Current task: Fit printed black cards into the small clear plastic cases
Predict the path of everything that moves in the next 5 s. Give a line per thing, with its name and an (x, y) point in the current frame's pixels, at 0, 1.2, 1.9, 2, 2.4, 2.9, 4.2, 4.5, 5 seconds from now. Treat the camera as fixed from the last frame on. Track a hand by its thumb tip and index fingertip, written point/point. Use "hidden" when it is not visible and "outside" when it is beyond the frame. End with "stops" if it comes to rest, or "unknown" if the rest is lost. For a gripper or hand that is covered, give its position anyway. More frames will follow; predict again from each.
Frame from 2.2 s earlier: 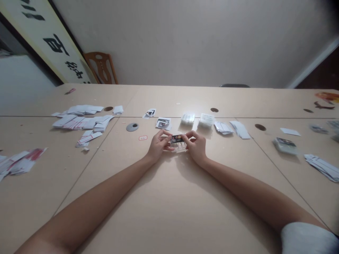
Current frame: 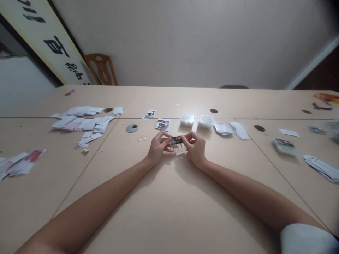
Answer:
right hand: (182, 136)/(185, 142) (182, 134)/(184, 137) (182, 135)/(186, 139) (182, 136)/(186, 138) (182, 135)/(184, 137) (183, 133)/(185, 136) (184, 137)/(184, 134) (183, 133)/(185, 136) (175, 141)/(182, 129)

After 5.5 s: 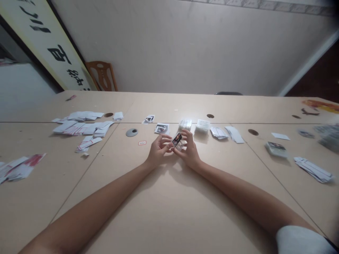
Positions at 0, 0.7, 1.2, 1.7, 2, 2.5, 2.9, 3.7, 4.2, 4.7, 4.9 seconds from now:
clear plastic case with black printed card: (177, 140) (262, 132) (281, 145) stops
black printed sticker card: (162, 128) (162, 128) (162, 128) (162, 128) (162, 128) (160, 130) (162, 131) (178, 143) stops
left hand: (175, 143)/(170, 139) (170, 139)/(168, 139) (168, 137)/(169, 139) (158, 138)/(159, 130) (162, 141)/(164, 134) (164, 142)/(168, 134) (165, 143)/(168, 133) (169, 148)/(177, 141) (172, 150)/(181, 145) (170, 148)/(178, 141) (171, 148)/(177, 139)
right hand: (172, 148)/(181, 131) (250, 133)/(279, 124) (268, 143)/(303, 138) (243, 140)/(256, 131) (198, 154)/(197, 147) (178, 144)/(178, 146) (180, 141)/(181, 143) (185, 144)/(184, 138) (182, 142)/(181, 139) stops

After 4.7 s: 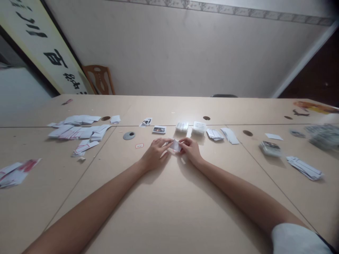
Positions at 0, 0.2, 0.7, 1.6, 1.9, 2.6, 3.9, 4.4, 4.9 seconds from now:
black printed sticker card: (175, 146) (174, 145) (173, 140) (172, 139) (172, 138) (179, 146) (175, 142) (174, 140) (173, 138)
left hand: (168, 151)/(175, 144) (168, 150)/(174, 141) (165, 146)/(170, 133) (162, 144)/(167, 131) (162, 144)/(167, 130) (166, 153)/(181, 147) (162, 148)/(173, 136) (164, 148)/(173, 135) (165, 148)/(172, 134)

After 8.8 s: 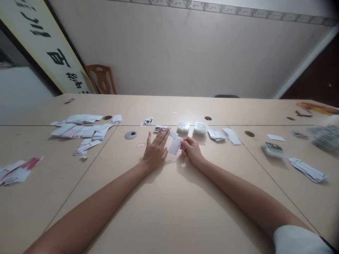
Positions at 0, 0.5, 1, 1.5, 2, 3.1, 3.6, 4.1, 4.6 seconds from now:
black printed sticker card: (173, 133) (173, 133) (173, 133) (165, 129) (164, 128) hidden (166, 127) (185, 133) (185, 135)
white sticker backing paper: (175, 146) (175, 146) (175, 146) (177, 146) (180, 148) (232, 134) stops
right hand: (181, 141)/(183, 144) (181, 141)/(183, 144) (181, 141)/(183, 144) (183, 142)/(185, 144) (185, 141)/(187, 144) (234, 129)/(233, 130) (210, 120)/(207, 122) (187, 131)/(184, 134) (185, 133)/(185, 137)

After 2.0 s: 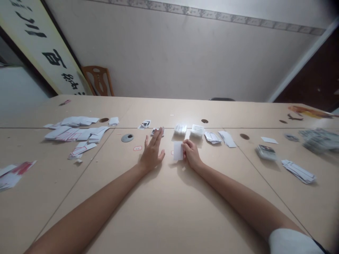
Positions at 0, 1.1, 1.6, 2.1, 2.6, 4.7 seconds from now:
black printed sticker card: (162, 131) hidden (164, 130) (183, 136) (183, 138) (205, 121)
white sticker backing paper: (178, 151) (229, 138) stops
right hand: (182, 145)/(184, 147) (230, 132)/(229, 133) (207, 123)/(204, 125) (184, 134)/(181, 137) (182, 136)/(182, 140) (196, 132)/(205, 120)

